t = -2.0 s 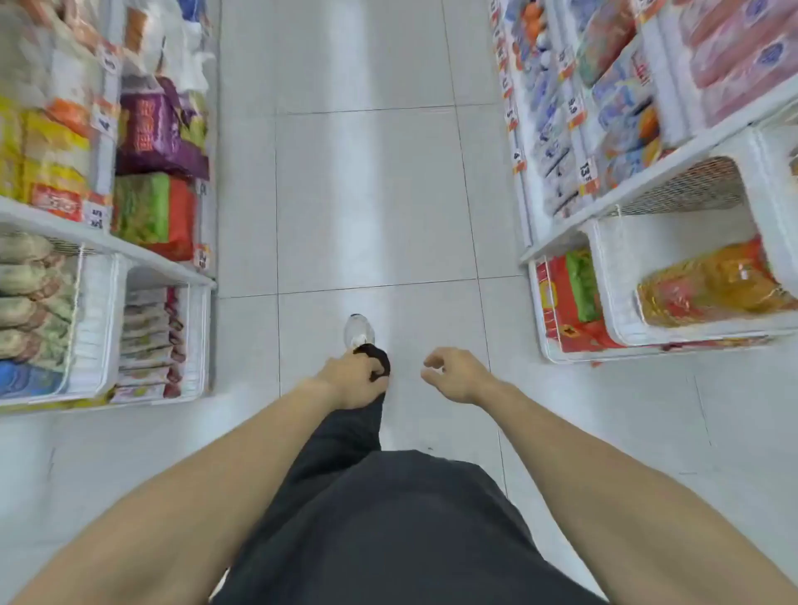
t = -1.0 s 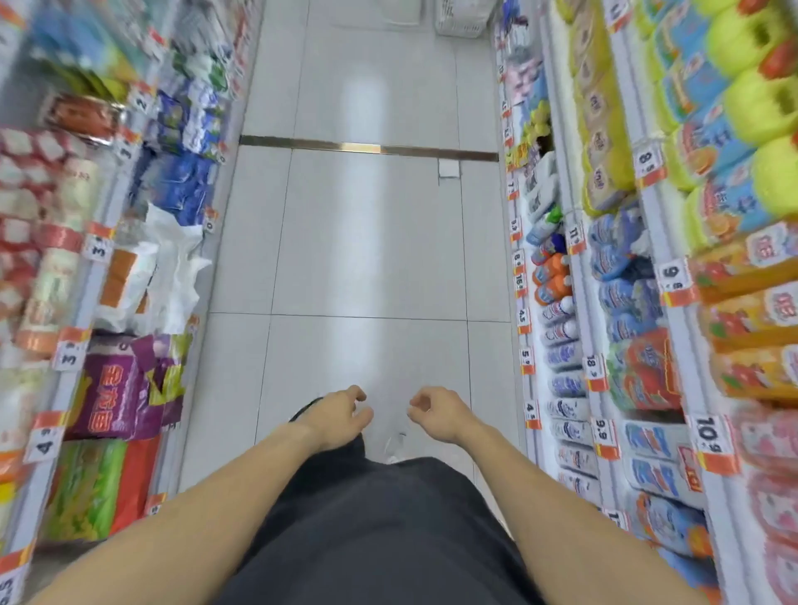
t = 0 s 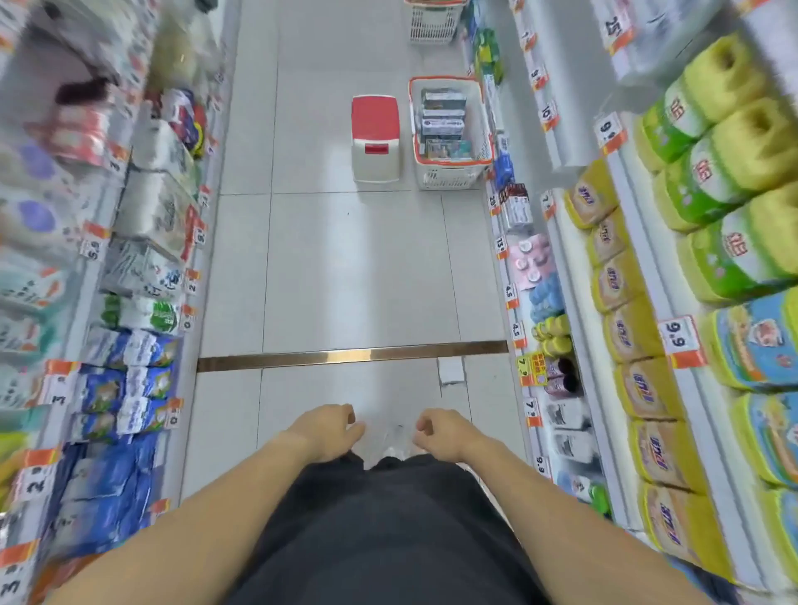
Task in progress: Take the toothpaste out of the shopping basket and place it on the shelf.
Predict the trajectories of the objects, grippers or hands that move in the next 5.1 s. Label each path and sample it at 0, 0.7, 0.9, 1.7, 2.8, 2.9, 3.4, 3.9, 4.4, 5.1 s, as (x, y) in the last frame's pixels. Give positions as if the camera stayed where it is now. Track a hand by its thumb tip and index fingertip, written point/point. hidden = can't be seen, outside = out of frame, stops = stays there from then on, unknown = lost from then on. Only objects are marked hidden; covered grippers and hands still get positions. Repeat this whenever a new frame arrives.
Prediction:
white toothpaste box with blue badge: (443, 126) (443, 126) (443, 126) (443, 126) (440, 124) (439, 124) (478, 81) (484, 63) (489, 75) (488, 69)
white toothpaste box with green badge: hidden hidden hidden outside (443, 105) (441, 103) (472, 54) (482, 47) (489, 52) (489, 44)
left hand: (363, 422)/(352, 421) (354, 128)/(345, 142) (365, 82)/(356, 98) outside (439, 121)/(447, 117) (438, 118)/(444, 115) (476, 60)/(477, 68) (490, 52)/(492, 63) (497, 59)/(497, 71) (498, 45)/(499, 60)
right hand: (416, 435)/(419, 433) (394, 136)/(398, 148) (397, 92)/(400, 104) outside (440, 120)/(444, 130) (439, 118)/(445, 130) (483, 75)/(483, 82) (489, 59)/(489, 65) (494, 67)/(491, 77) (487, 65)/(492, 71)

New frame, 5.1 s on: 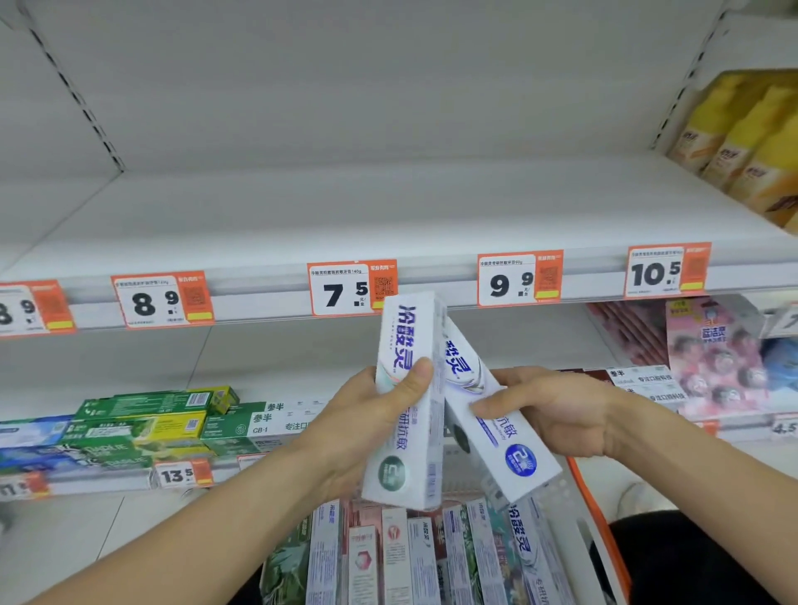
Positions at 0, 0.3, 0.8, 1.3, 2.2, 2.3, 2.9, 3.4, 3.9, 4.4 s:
white toothpaste box with blue badge: (495, 418) (558, 356) (527, 210) (557, 214) (555, 226) (558, 226) (594, 227) stops
white toothpaste box with green badge: (408, 402) (417, 347) (439, 302) (478, 269) (695, 205) (697, 214) (725, 224) (741, 223) stops
left hand: (431, 367)/(433, 374) (425, 334)/(431, 315) (460, 296)/(440, 280) (496, 255)/(478, 239) (536, 245)/(517, 202) (538, 246)/(521, 206) (564, 238)/(551, 216) (568, 241)/(560, 217) (573, 241)/(567, 211) (567, 243)/(565, 211)
right hand: (479, 420)/(449, 405) (572, 391)/(530, 331) (549, 225)/(532, 176) (538, 285)/(503, 235) (737, 216)/(723, 172) (748, 217)/(725, 179) (748, 243)/(744, 196) (770, 241)/(784, 194) (764, 241)/(786, 195) (771, 236)/(791, 205)

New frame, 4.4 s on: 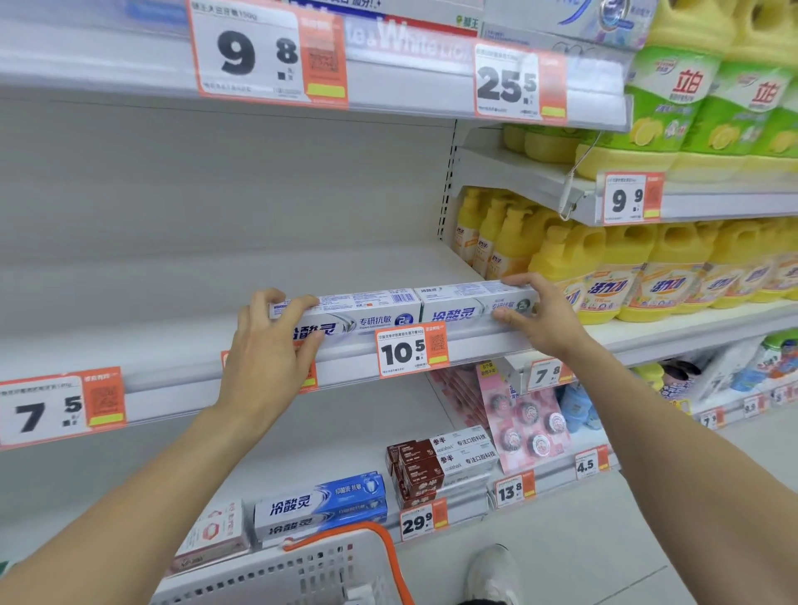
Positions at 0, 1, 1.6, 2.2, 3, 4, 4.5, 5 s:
white toothpaste box with blue badge: outside outside outside outside outside (287, 494) (278, 258) (322, 283)
white toothpaste box with green badge: hidden outside outside outside outside (363, 463) (413, 175) (440, 259)
left hand: (316, 331)/(314, 302) outside outside outside (282, 578)/(299, 575) (269, 443)/(251, 361) (250, 260)/(197, 244) (295, 291)/(260, 270)
right hand: (490, 311)/(502, 286) outside outside (347, 598)/(346, 590) (307, 545)/(311, 547) (327, 493)/(331, 433) (414, 230)/(425, 184) (450, 282)/(438, 256)

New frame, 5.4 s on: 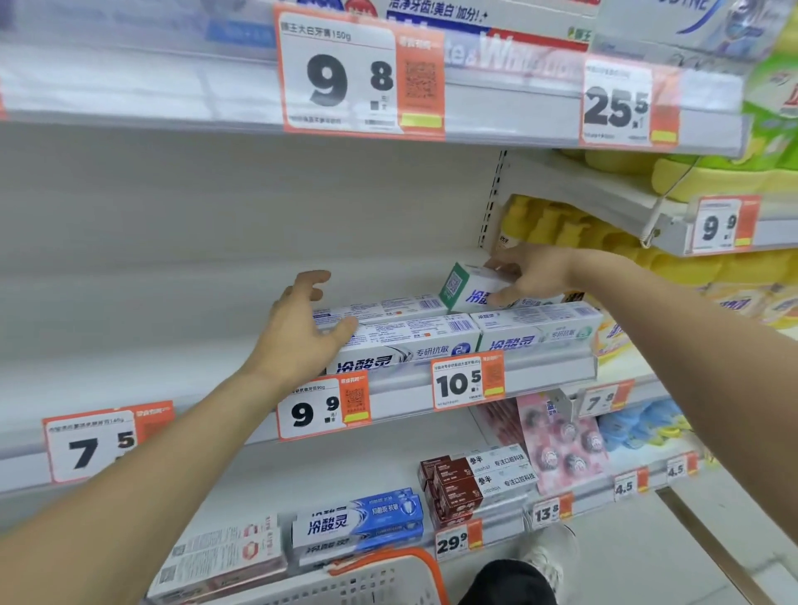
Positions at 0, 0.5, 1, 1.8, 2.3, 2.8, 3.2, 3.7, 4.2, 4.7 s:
white toothpaste box with blue badge: (379, 312) (401, 309) stops
white toothpaste box with green badge: (496, 289) (503, 299) stops
left hand: (356, 318)/(330, 276) (366, 321)/(370, 304) (359, 326)/(370, 306) (416, 336)/(417, 305) (420, 336)/(412, 304) (318, 507)/(325, 500) outside outside outside outside
right hand: (486, 301)/(486, 273) (503, 314)/(502, 290) (510, 305)/(498, 297) (504, 307)/(494, 299) (500, 307)/(492, 304) (385, 444)/(379, 442) outside outside outside outside

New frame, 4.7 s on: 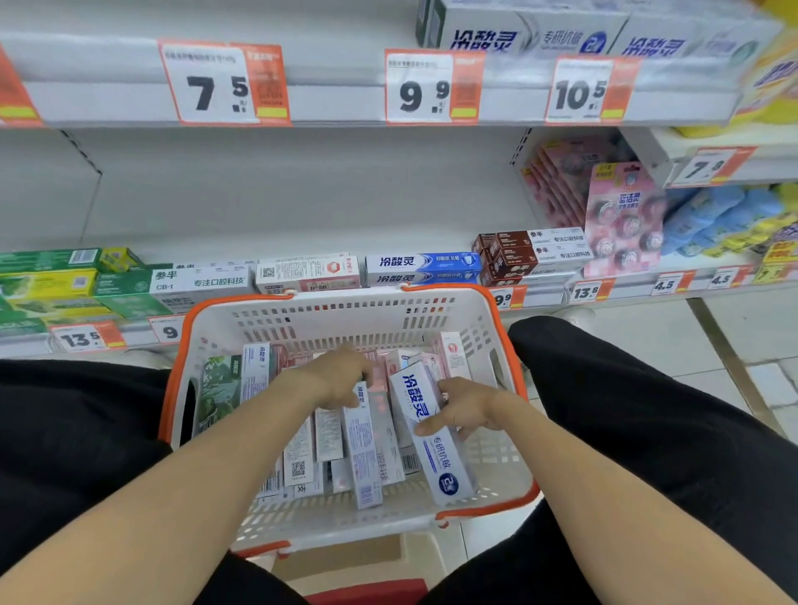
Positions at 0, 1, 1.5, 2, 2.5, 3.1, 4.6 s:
white toothpaste box with blue badge: (431, 432) (476, 346) (626, 50) outside outside hidden outside
white toothpaste box with green badge: (362, 443) (410, 300) outside outside outside outside outside
left hand: (357, 400)/(368, 384) (366, 293)/(360, 315) outside/(361, 67) outside outside outside outside
right hand: (418, 433)/(419, 411) (459, 348)/(469, 323) (593, 99)/(596, 20) outside outside outside outside

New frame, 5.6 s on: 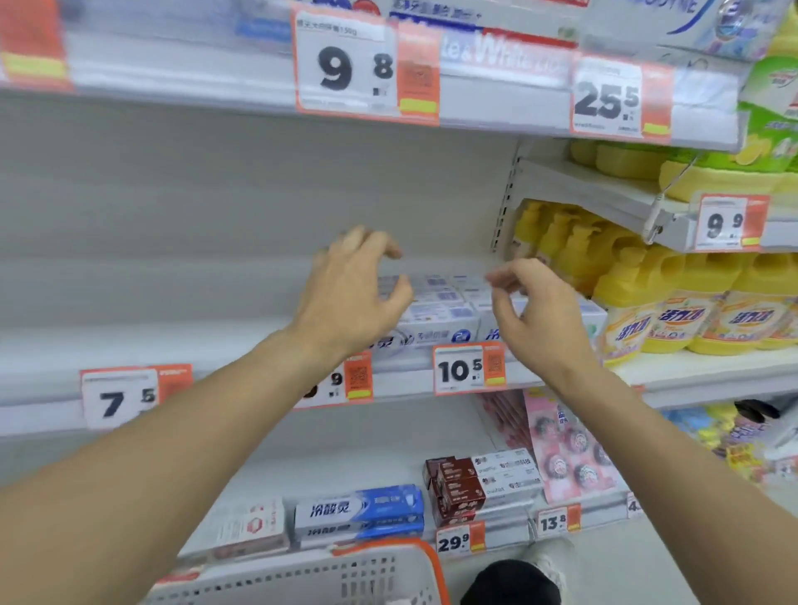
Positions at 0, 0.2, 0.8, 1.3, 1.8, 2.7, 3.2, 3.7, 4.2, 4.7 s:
left hand: (404, 277)/(398, 260) (286, 495)/(287, 478) outside outside outside outside outside outside outside outside
right hand: (500, 289)/(490, 280) (366, 444)/(356, 429) outside outside outside outside outside outside outside outside

